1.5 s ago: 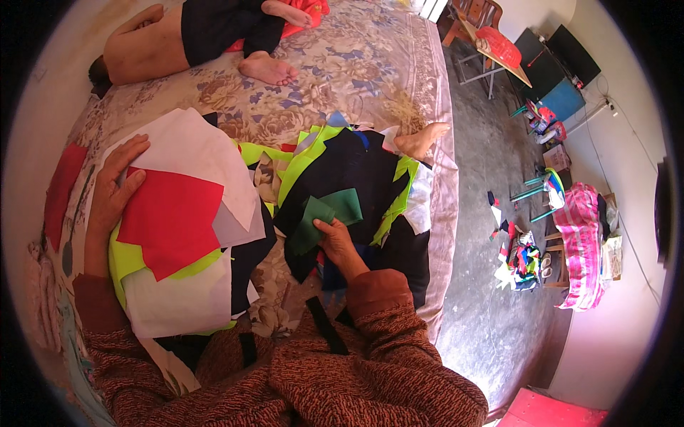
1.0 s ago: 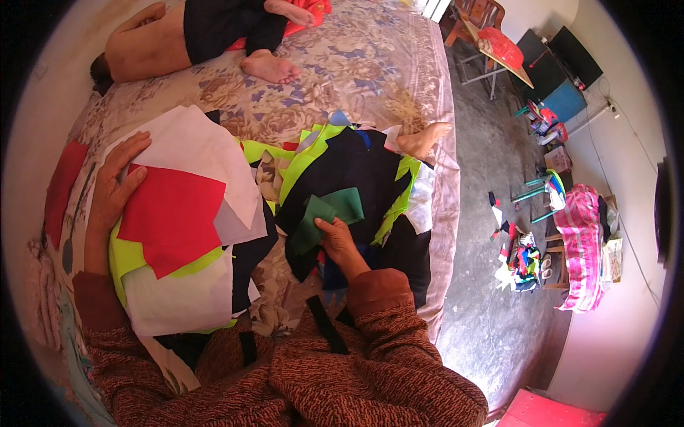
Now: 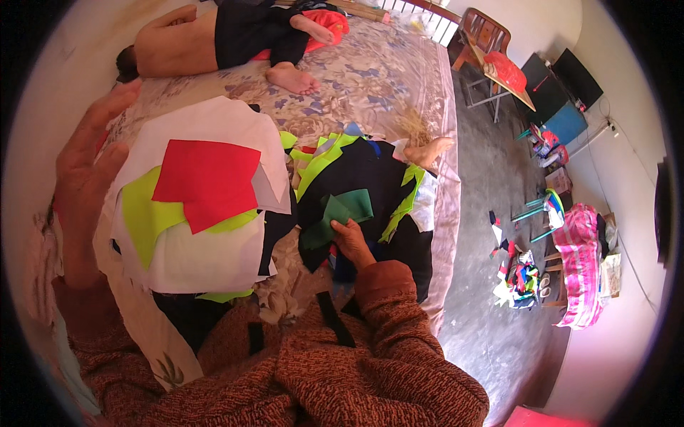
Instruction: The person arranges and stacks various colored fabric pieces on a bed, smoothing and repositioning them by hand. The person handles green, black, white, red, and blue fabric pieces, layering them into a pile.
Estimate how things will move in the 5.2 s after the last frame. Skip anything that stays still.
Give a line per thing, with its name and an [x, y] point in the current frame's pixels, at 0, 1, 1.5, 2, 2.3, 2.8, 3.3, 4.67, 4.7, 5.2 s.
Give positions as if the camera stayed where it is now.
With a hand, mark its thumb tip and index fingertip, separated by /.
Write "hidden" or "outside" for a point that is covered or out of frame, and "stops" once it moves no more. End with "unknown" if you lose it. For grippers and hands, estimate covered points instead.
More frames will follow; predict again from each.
long dark green fabric strip: [340, 212] [343, 213] [348, 212] [343, 217] [341, 210] [344, 213] [362, 207] [348, 216] stops
left hand: [129, 146]/[132, 97] [94, 172]/[96, 101] [160, 231]/[161, 139] [215, 275]/[219, 184] [248, 269]/[259, 186] [332, 306]/[352, 258] [376, 304]/[399, 273] [288, 190]/[301, 171] stops
right hand: [334, 220]/[331, 212] [336, 222]/[333, 213] [340, 223]/[337, 213] [338, 225]/[334, 216] [335, 221]/[332, 214] [338, 222]/[337, 217] [351, 221]/[350, 217] [337, 222]/[336, 216] stops

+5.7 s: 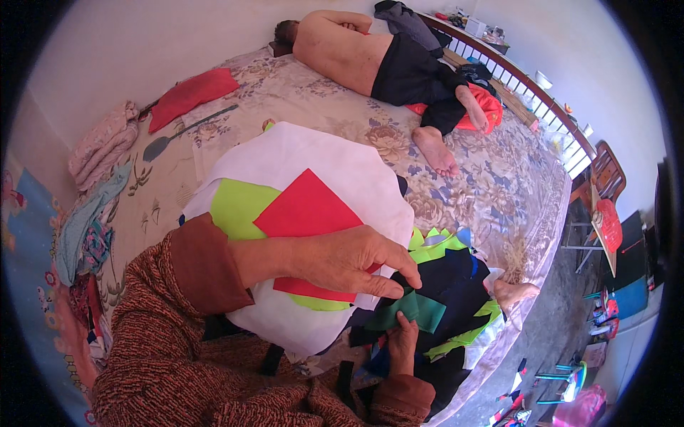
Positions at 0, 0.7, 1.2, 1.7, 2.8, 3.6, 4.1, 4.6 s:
long dark green fabric strip: [414, 312] [414, 310] [414, 310] [413, 311] [334, 159] [340, 172] [348, 173] [348, 173]
left hand: [394, 300]/[417, 287] [395, 297]/[416, 284] [396, 296]/[416, 283] [394, 294]/[413, 282] [398, 314]/[403, 302] [374, 231]/[395, 199] [370, 227]/[393, 199] [373, 224]/[396, 198]
right hand: [400, 313]/[402, 306] [399, 313]/[403, 305] [400, 313]/[403, 306] [400, 312]/[402, 306] [412, 217]/[394, 171] [405, 333]/[421, 318] [404, 327]/[420, 316] [435, 320]/[442, 316]

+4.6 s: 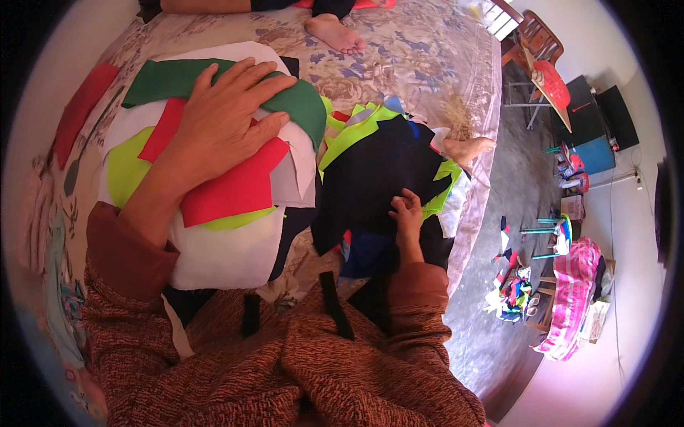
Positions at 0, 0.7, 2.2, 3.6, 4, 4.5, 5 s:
long narrow black fabric piece: [385, 176] [385, 176] [387, 174] [163, 152] [181, 147] [219, 144] [214, 140]
left hand: [270, 115]/[285, 78] [268, 117]/[284, 80] [272, 118]/[284, 80] [129, 129]/[119, 105] [159, 139]/[149, 107] [143, 139]/[134, 105] [134, 126]/[128, 111]
right hand: [395, 198]/[401, 191] [347, 201]/[377, 173] [395, 183]/[393, 178] [189, 193]/[169, 141] [194, 193]/[184, 137] [363, 243]/[361, 234] [365, 233]/[364, 224]

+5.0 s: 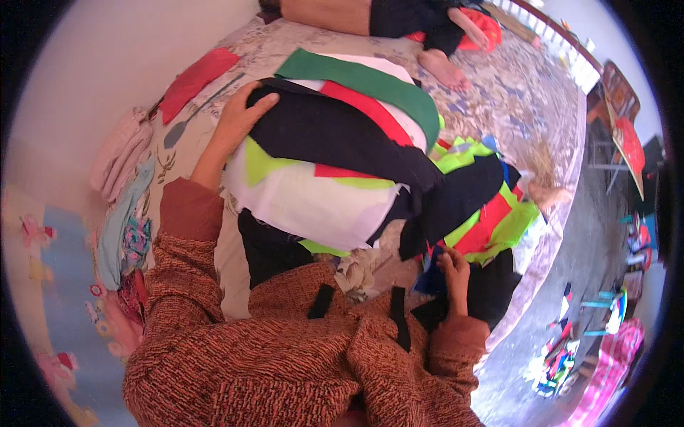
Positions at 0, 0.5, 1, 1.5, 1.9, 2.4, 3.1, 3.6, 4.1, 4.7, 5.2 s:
long narrow black fabric piece: [337, 133] [336, 126] [335, 97] [356, 107] [344, 111] [367, 104] stops
wide black fabric piece: [457, 197] [457, 197] [457, 197] [457, 197] [457, 197] [461, 194] [463, 211] [580, 192] [234, 175] [270, 177] [297, 168]
left hand: [274, 97]/[266, 86] [269, 76]/[271, 69] [201, 41]/[211, 34] [298, 90]/[298, 69] [378, 146]/[393, 114] [388, 151]/[399, 117] [384, 151]/[392, 117] [233, 60]/[263, 32] [197, 134]/[220, 118] [244, 170]/[243, 160] [238, 127]/[234, 117]
right hand: [444, 254]/[444, 247] [442, 253]/[440, 247] [440, 255]/[439, 250] [439, 255]/[439, 249] [448, 250]/[449, 242] [452, 224]/[461, 222] [484, 227]/[488, 214] [600, 177]/[601, 160] [349, 198]/[311, 172] [406, 187]/[385, 166] [411, 225]/[404, 213]

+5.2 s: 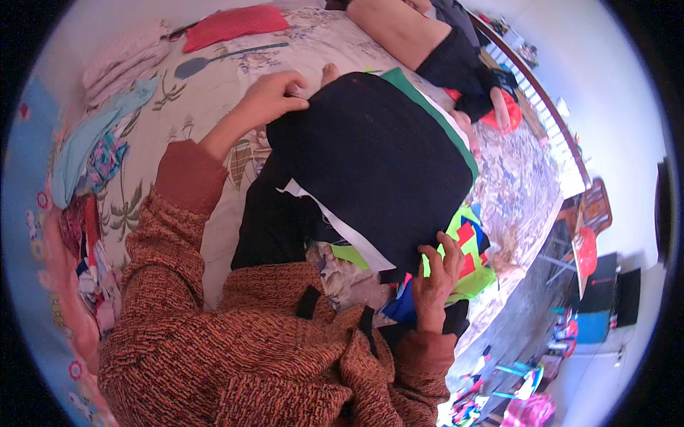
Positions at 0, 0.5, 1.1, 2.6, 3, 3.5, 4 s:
wide black fabric piece: [363, 176] [381, 188] [375, 186] stops
rounded neon green fabric piece: [446, 241] [446, 241] [446, 241] [446, 241] [450, 238] [452, 245] [525, 251]
triangular neon green fabric piece: hidden hidden [477, 255] [477, 255] [475, 255] [473, 263] [530, 262]
small red fabric scrap: [466, 266] [466, 266] [468, 264] [408, 276] stops
left hand: [306, 103]/[303, 89] [389, 155]/[401, 122] [388, 162]/[392, 121] [390, 162]/[388, 121] [387, 161]/[393, 123] [393, 160]/[399, 124] [395, 165]/[402, 128]
right hand: [423, 260]/[424, 248] [397, 285]/[400, 281] [446, 268]/[467, 271] [455, 261]/[461, 252] [457, 264]/[458, 254] [456, 260]/[460, 262] [548, 273]/[543, 254]

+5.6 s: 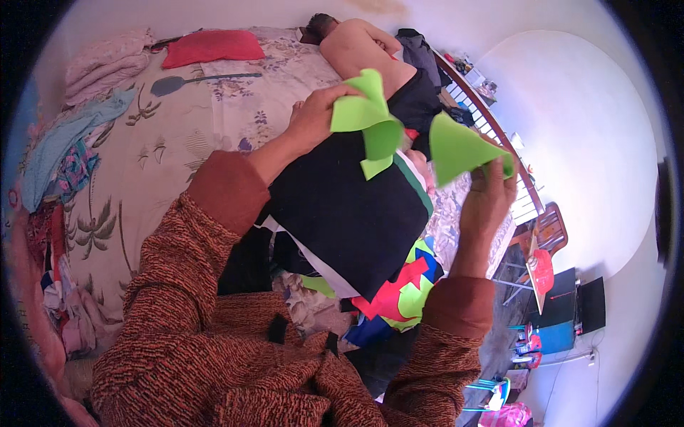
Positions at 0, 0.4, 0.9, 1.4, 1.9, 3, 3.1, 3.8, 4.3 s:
rounded neon green fabric piece: [367, 120] [318, 151] [325, 161] [324, 123] stops
triangular neon green fabric piece: [460, 149] [384, 176] [388, 168] [385, 170] [396, 182] stops
left hand: [354, 108]/[359, 103] [286, 132]/[292, 125] [365, 147]/[374, 135] [358, 147]/[364, 140] [380, 178]/[394, 162] [378, 176]/[388, 159] stops
right hand: [496, 154]/[487, 142] [392, 210]/[399, 201] [394, 198]/[399, 197] [398, 195]/[407, 175] [442, 264]/[441, 257] [362, 283]/[390, 272] [361, 282]/[386, 271] [403, 280]/[392, 280] [413, 293]/[410, 285]

